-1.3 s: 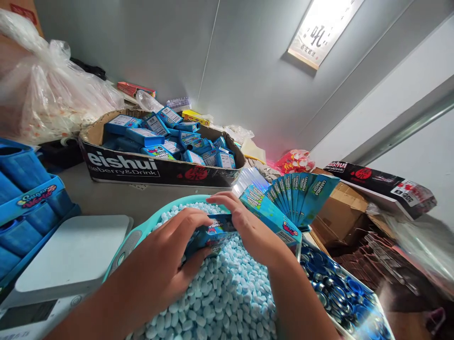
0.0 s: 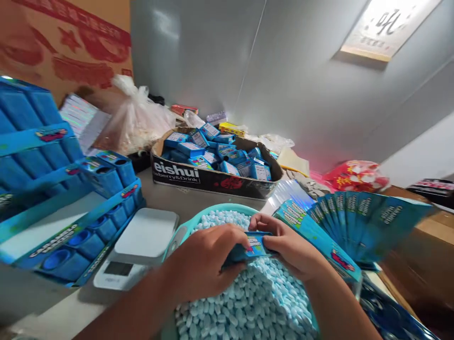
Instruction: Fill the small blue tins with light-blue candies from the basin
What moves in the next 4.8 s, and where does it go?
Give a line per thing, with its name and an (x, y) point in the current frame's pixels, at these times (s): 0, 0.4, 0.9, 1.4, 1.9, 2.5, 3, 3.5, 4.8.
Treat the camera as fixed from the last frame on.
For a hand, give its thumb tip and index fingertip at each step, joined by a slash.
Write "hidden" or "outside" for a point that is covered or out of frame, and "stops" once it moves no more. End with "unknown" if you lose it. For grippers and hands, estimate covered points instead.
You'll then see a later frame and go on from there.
small blue candy tin: (248, 247) (244, 237) (126, 217) (140, 226) (140, 226) (140, 226) (140, 226) (140, 226) (223, 218)
left hand: (240, 261)/(249, 248) (236, 249)/(235, 237) (135, 219)/(109, 217) (140, 269)/(128, 273) (268, 313)/(246, 251) (249, 302)/(246, 277) (239, 304)/(243, 306) (244, 302)/(254, 287) (216, 237)/(244, 236)
right hand: (260, 245)/(253, 229) (284, 211)/(273, 214) (228, 264)/(228, 234) (243, 249)/(240, 245) (239, 232)/(233, 222) (234, 243)/(233, 237) unknown

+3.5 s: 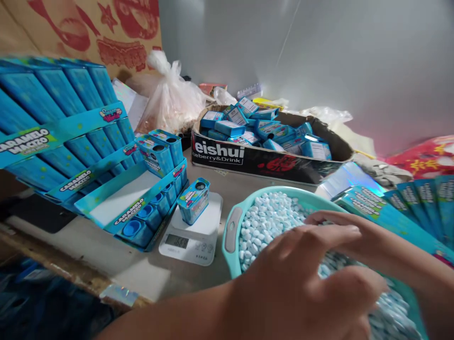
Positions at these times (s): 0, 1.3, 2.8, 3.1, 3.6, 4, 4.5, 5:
small blue candy tin: (194, 201) (299, 198) (194, 208) (194, 208) (194, 208) (196, 201) (278, 198) (201, 204)
left hand: (359, 299)/(369, 283) (288, 218)/(336, 221) outside/(315, 333) outside (276, 314)/(280, 319) (198, 206)/(175, 169) (253, 205)/(279, 179) (204, 202)/(188, 186)

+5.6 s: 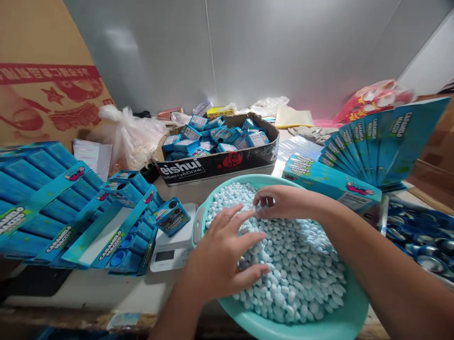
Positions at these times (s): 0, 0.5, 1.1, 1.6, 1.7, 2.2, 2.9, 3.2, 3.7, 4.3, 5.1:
left hand: (262, 265)/(263, 232) (252, 251)/(256, 254) (242, 241)/(250, 241) (183, 208)/(186, 201) (169, 203)/(170, 198) (169, 201)/(172, 193) (237, 238)/(240, 236) (236, 237)/(237, 230) (232, 235)/(238, 225) (241, 239)/(247, 237) (233, 239)/(245, 242)
right hand: (255, 215)/(254, 207) (262, 212)/(259, 212) (261, 207)/(258, 206) (264, 210)/(255, 208) (264, 210)/(255, 208) (262, 212)/(256, 206) (259, 200)/(253, 193) (259, 200)/(253, 193) (262, 213)/(252, 205) (266, 216)/(259, 213) (267, 215)/(261, 215)

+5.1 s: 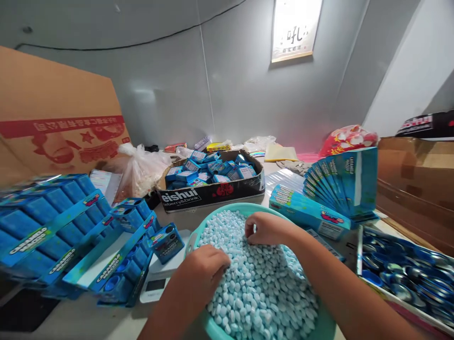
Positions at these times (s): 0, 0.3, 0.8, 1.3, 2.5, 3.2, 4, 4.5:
left hand: (219, 260)/(230, 265) (169, 226)/(172, 223) (165, 225)/(166, 225) (165, 223)/(168, 224) (169, 226)/(172, 223) (167, 227)/(168, 225) (158, 225)/(157, 222) (212, 268)/(212, 260)
right hand: (252, 241)/(248, 240) (252, 241)/(247, 241) (248, 241)/(245, 238) (203, 221)/(209, 229) (208, 236)/(205, 230) (211, 235)/(205, 232) (214, 241)/(206, 232) (213, 241)/(207, 234)

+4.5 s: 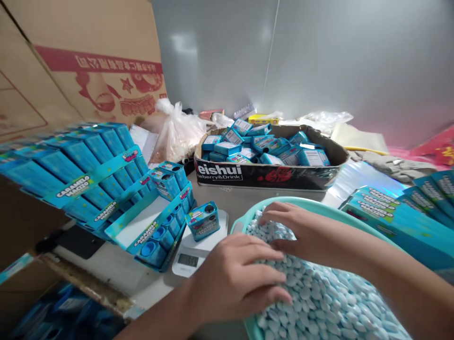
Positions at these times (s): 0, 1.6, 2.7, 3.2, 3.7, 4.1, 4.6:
small blue candy tin: hidden hidden (240, 132) (292, 172) (309, 193) (311, 203) (318, 205)
left hand: (291, 298)/(286, 282) (165, 184)/(122, 151) (245, 152)/(247, 142) (291, 161)/(263, 147) (311, 216)/(301, 199) (333, 204)/(305, 192) (348, 206)/(298, 171)
right hand: (269, 242)/(258, 228) (272, 242)/(261, 226) (285, 268)/(279, 238) (314, 316)/(293, 242) unknown

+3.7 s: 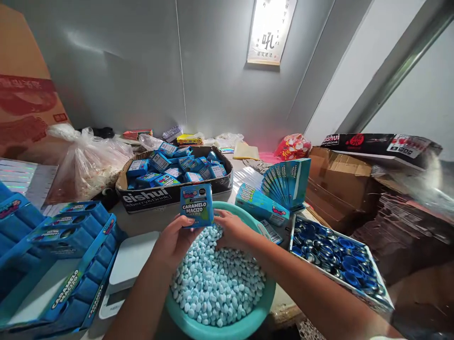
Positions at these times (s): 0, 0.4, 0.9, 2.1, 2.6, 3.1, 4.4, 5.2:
small blue candy tin: (196, 205) (204, 209) (206, 209) (213, 222) (212, 226) (213, 224) (216, 221) (218, 222)
handful of light-blue candies: hidden hidden hidden (233, 220) (226, 198) (222, 203) (220, 207) hidden
left hand: (196, 219)/(195, 209) (210, 207)/(203, 202) (214, 207)/(197, 190) (226, 220)/(235, 212) (222, 228)/(226, 222) (224, 226)/(225, 222) (225, 226)/(231, 221) (225, 225)/(233, 211)

